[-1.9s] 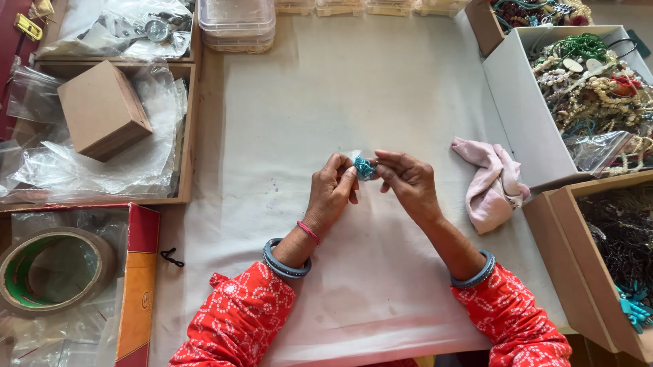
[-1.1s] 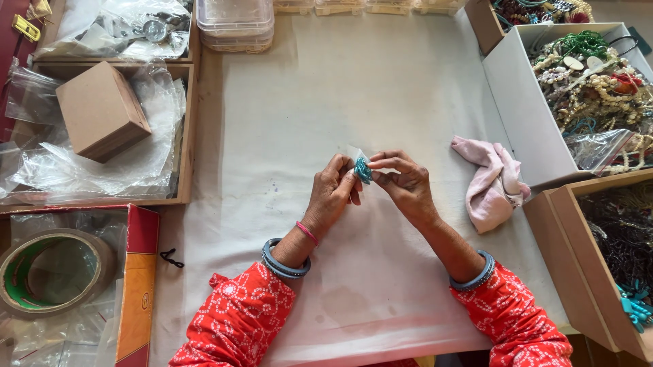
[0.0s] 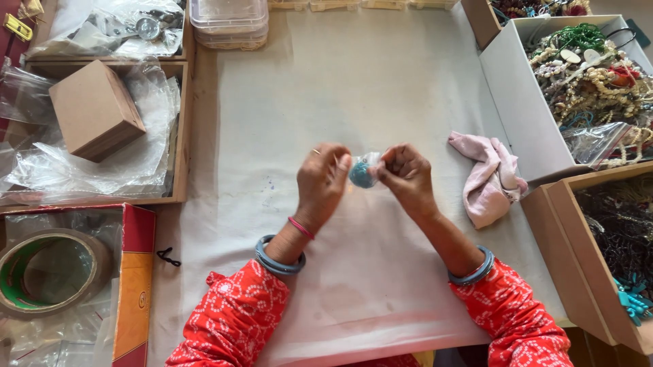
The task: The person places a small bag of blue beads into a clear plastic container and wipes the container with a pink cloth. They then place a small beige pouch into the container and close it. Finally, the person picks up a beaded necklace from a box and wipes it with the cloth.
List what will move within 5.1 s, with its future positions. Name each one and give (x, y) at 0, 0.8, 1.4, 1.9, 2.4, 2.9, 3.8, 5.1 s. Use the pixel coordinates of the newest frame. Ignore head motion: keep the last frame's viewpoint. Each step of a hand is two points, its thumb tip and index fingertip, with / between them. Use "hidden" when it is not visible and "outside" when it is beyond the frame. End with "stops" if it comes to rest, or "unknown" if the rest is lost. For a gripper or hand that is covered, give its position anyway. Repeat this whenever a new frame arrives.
small clear bag of blue beads: (362, 172) (363, 182) (370, 153) (367, 162) (376, 171) (376, 163) (364, 169) (344, 173)
left hand: (348, 154)/(345, 152) (362, 171)/(368, 170) (365, 173)/(363, 160) (346, 156)/(362, 158) (356, 165)/(367, 169) (365, 175)/(363, 159) (362, 174)/(361, 160) (338, 149)/(340, 154)
right hand: (374, 168)/(384, 161) (379, 167)/(377, 162) (392, 154)/(390, 153) (390, 157)/(387, 156) (390, 154)/(387, 156) (396, 149)/(389, 150) (389, 155)/(381, 156) (384, 161)/(383, 165)

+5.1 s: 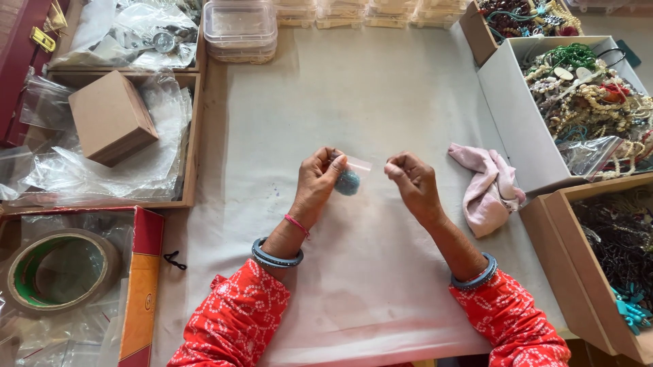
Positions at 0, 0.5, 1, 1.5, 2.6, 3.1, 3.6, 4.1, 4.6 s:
small clear bag of blue beads: (349, 178) (389, 152) (391, 148) (391, 141) (397, 153) (397, 150) (398, 152) (403, 146) (403, 146)
clear hinged plastic container with red sticker: hidden hidden hidden hidden hidden hidden hidden (350, 192) (359, 177)
pink cloth: (489, 188) (489, 188) (489, 188) (489, 188) (489, 188) (489, 188) (489, 188) (481, 174) (478, 168)
left hand: (343, 155)/(345, 159) (343, 161)/(342, 153) (352, 179)/(349, 168) (345, 210)/(341, 191) unknown
right hand: (388, 167)/(387, 171) (413, 151)/(409, 147) (412, 151)/(417, 143) (414, 143)/(416, 142) (420, 158)/(418, 155) (416, 159)/(415, 157) (416, 159)/(416, 155) (455, 189)/(472, 161) (471, 186)/(475, 163)

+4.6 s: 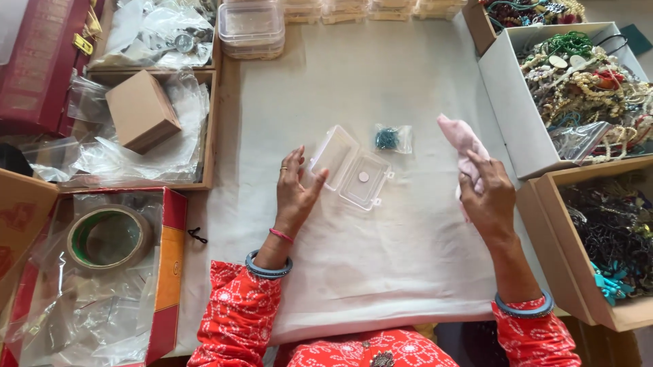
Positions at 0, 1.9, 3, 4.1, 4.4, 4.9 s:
clear hinged plastic container with red sticker: (349, 169) (347, 168) (340, 189) (349, 168) stops
pink cloth: (467, 158) (470, 165) (349, 164) (360, 160) (346, 208) (351, 185)
left hand: (323, 169)/(301, 146) (327, 180)/(305, 149) (313, 167)/(311, 151) (340, 181)/(338, 159) (323, 172)/(319, 153) (330, 176)/(324, 155)
right hand: (463, 176)/(468, 152) (594, 315)/(622, 286) (355, 178)/(354, 156) (365, 176)/(363, 161) (344, 196)/(338, 182) (364, 200)/(342, 180)

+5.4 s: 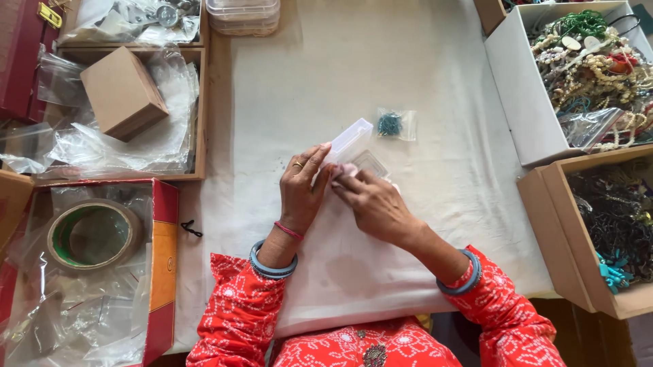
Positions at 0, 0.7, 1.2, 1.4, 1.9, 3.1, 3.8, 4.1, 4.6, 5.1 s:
clear hinged plastic container with red sticker: (351, 156) (356, 162) (352, 154) (352, 152) (334, 138) (335, 149) (336, 148) (335, 150) (329, 148) (335, 141)
pink cloth: (349, 173) (409, 169) (410, 171) (410, 169) (396, 152) (393, 157) (363, 171) (348, 177) (387, 183) (399, 157)
left hand: (334, 164)/(329, 143) (370, 213)/(362, 168) (369, 203)/(353, 170) (371, 195)/(351, 165) (310, 147)/(321, 153) (305, 153)/(313, 152) (334, 176)/(318, 136) (325, 175)/(318, 135) (335, 172)/(318, 125) (325, 166)/(339, 123)
right hand: (363, 192)/(344, 178) (409, 172)/(410, 161) (403, 182)/(410, 163) (404, 177)/(413, 161) (398, 149)/(400, 130) (397, 149)/(393, 139) (360, 175)/(357, 150) (351, 189)/(341, 171) (384, 204)/(376, 162) (395, 161)/(396, 139)

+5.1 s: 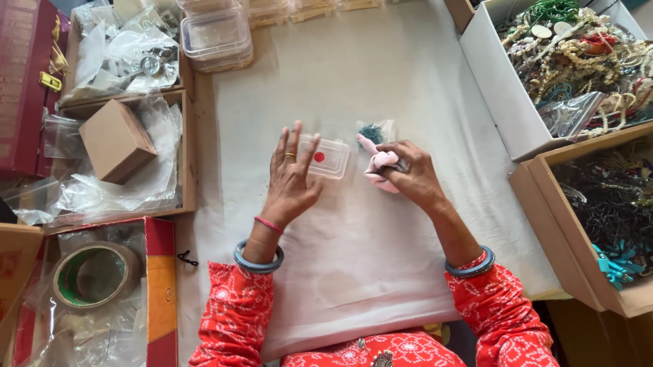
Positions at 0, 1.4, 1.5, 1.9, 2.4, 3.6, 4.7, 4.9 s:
clear hinged plastic container with red sticker: (320, 157) (340, 170) (336, 167) (326, 167) (329, 167) (341, 161) (337, 160) (339, 168)
pink cloth: (381, 166) (367, 171) (364, 173) (351, 179) (350, 182) (328, 205) (341, 180) (381, 159)
left hand: (314, 182)/(322, 140) (326, 182)/(347, 155) (318, 171)/(339, 148) (317, 167)/(326, 144) (320, 169)/(327, 152) (310, 160)/(332, 151) (306, 160)/(319, 151) (299, 158)/(318, 153)
right hand: (380, 171)/(378, 149) (375, 176)/(368, 150) (370, 179)/(363, 152) (352, 185)/(351, 159) (349, 193)/(347, 166) (339, 209)/(320, 190) (347, 196)/(341, 170) (387, 172)/(381, 144)

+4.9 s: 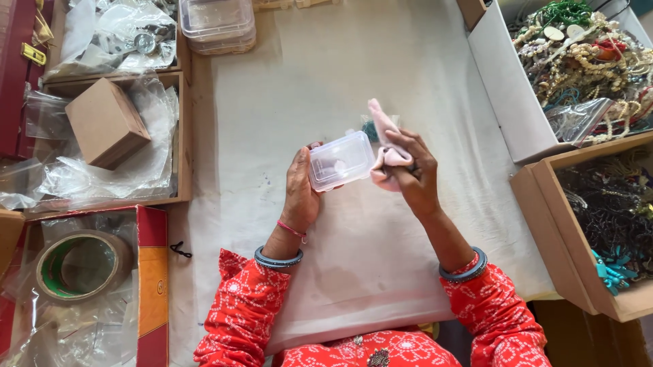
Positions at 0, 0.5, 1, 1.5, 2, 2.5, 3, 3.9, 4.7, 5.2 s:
clear hinged plastic container with red sticker: (341, 161) (326, 156) (332, 148) (326, 156) (331, 153) (338, 161) (341, 160) (326, 167) (321, 159) (314, 144)
pink cloth: (388, 153) (361, 167) (325, 197) (407, 152) (455, 141) (463, 144) (455, 140) (328, 152) (349, 166) (321, 185)
left hand: (300, 149)/(319, 145) (289, 151)/(307, 147) (292, 152)/(310, 147) (320, 177)/(319, 146) (328, 184)/(315, 132) (331, 189)/(322, 134) (340, 191)/(317, 130) (334, 185)/(302, 128) (306, 150)/(313, 155) (299, 152)/(317, 135)
right hand: (390, 166)/(385, 138) (367, 183)/(359, 158) (335, 212)/(320, 191) (416, 150)/(414, 136) (448, 140)/(467, 118) (354, 184)/(352, 146) (442, 147)/(469, 113) (329, 164)/(330, 141) (356, 171)/(355, 154) (329, 198)/(316, 173)

